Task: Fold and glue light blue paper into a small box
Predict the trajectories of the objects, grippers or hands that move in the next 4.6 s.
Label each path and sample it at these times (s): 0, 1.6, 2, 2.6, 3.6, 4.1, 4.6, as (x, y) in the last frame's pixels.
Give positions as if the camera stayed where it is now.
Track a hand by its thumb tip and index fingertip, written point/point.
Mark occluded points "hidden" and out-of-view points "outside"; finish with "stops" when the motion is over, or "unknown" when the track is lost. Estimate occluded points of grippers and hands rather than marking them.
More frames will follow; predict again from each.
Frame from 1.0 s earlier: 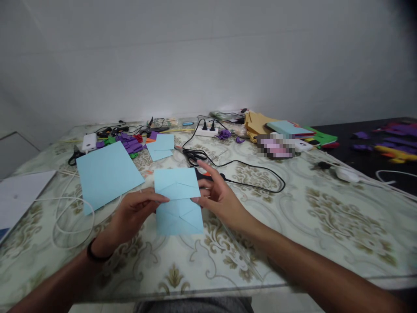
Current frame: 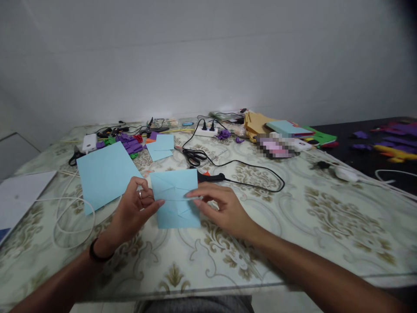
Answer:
small folded light blue paper: (176, 199) (181, 220) (180, 229) (179, 229) (180, 229) (177, 222) (174, 211)
left hand: (163, 198)/(148, 191) (178, 219)/(178, 221) (178, 223)/(176, 224) (179, 220)/(174, 228) (169, 205)/(153, 223) (164, 195)/(149, 212) (172, 207)/(171, 209)
right hand: (194, 200)/(189, 197) (183, 218)/(186, 222) (181, 225)/(184, 227) (181, 221)/(182, 222) (187, 202)/(195, 215) (186, 202)/(197, 214) (186, 199)/(197, 209)

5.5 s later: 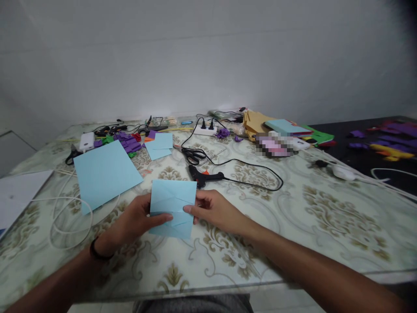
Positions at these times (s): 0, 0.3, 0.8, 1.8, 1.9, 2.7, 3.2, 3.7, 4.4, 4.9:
small folded light blue paper: (172, 210) (176, 207) (161, 191) (163, 194) (163, 194) (164, 197) (166, 201) (164, 202) (169, 205) (170, 207)
black hot glue gun: (203, 177) (203, 177) (203, 177) (203, 177) (203, 177) (201, 178) (214, 171) (232, 166) (229, 170) (225, 166)
left hand: (172, 216)/(171, 207) (172, 213)/(172, 198) (160, 196)/(156, 180) (161, 195)/(154, 176) unknown
right hand: (182, 211)/(186, 213) (181, 220)/(183, 215) (182, 206)/(187, 176) (208, 177)/(199, 177) (208, 180)/(198, 180) (214, 187)/(201, 175) (227, 179)/(214, 168) (245, 171)/(233, 162) (242, 175)/(229, 167) (226, 167)/(218, 167)

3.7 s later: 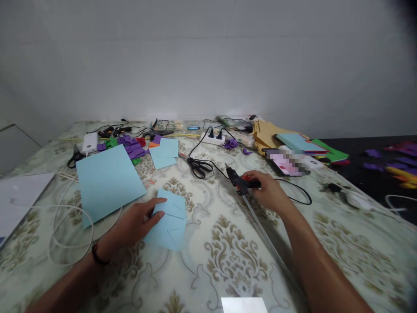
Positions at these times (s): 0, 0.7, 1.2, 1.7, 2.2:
small folded light blue paper: (167, 220) (172, 223) (174, 225) (182, 231) (186, 230)
left hand: (162, 212)/(165, 201) (155, 221)/(168, 202) (155, 223)/(166, 204) (163, 224)/(166, 215) (166, 227)/(174, 219)
right hand: (254, 190)/(241, 179) (250, 194)/(236, 183) (235, 188)/(226, 186) (204, 240)/(186, 230) (201, 229)/(188, 217)

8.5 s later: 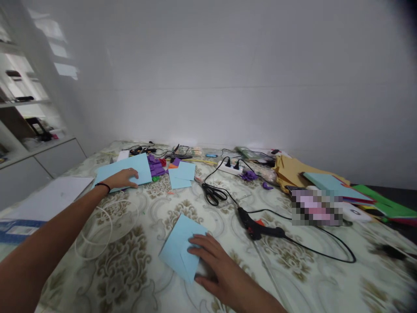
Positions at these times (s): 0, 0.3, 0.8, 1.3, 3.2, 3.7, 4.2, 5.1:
small folded light blue paper: (184, 248) (183, 246) (183, 247) (183, 245) (183, 225) (185, 225) (186, 224) (157, 191)
single light blue paper sheet: hidden hidden hidden (127, 166) (149, 132) (184, 220) (235, 204) (197, 238)
left hand: (138, 182)/(139, 177) (137, 181)/(139, 176) (136, 183)/(138, 178) (135, 176)/(135, 172) (137, 161)/(142, 160) unknown

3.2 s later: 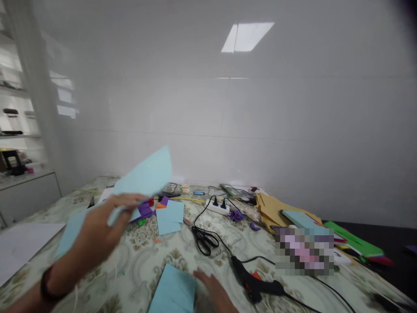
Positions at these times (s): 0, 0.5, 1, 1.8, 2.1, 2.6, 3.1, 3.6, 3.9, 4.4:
small folded light blue paper: (174, 291) (175, 289) (176, 288) (143, 238) (141, 247) stops
single light blue paper sheet: (143, 178) (173, 280) (228, 254) (189, 309) outside outside outside outside outside outside

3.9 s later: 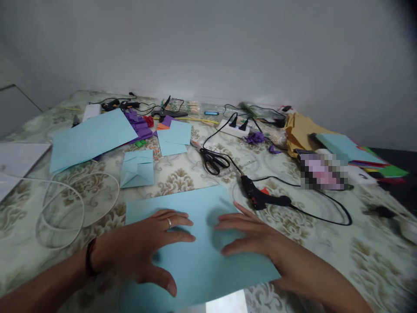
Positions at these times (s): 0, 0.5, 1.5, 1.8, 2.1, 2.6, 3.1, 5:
single light blue paper sheet: (199, 248) (184, 227) (188, 222) (194, 224) (198, 224) (193, 228) (193, 230) (197, 227)
left hand: (177, 302)/(198, 241) (136, 259)/(161, 227) (166, 241)/(183, 232) (176, 253)/(190, 225) (174, 250)/(184, 216) (171, 260)/(182, 222) (168, 249)/(187, 228) (169, 241)/(180, 218)
right hand: (241, 278)/(221, 255) (237, 247)/(226, 241) (218, 215)/(224, 224) (221, 215)/(224, 218) (227, 217)/(231, 196) (230, 228)/(220, 229) (224, 221)/(220, 224) (228, 223)/(224, 222)

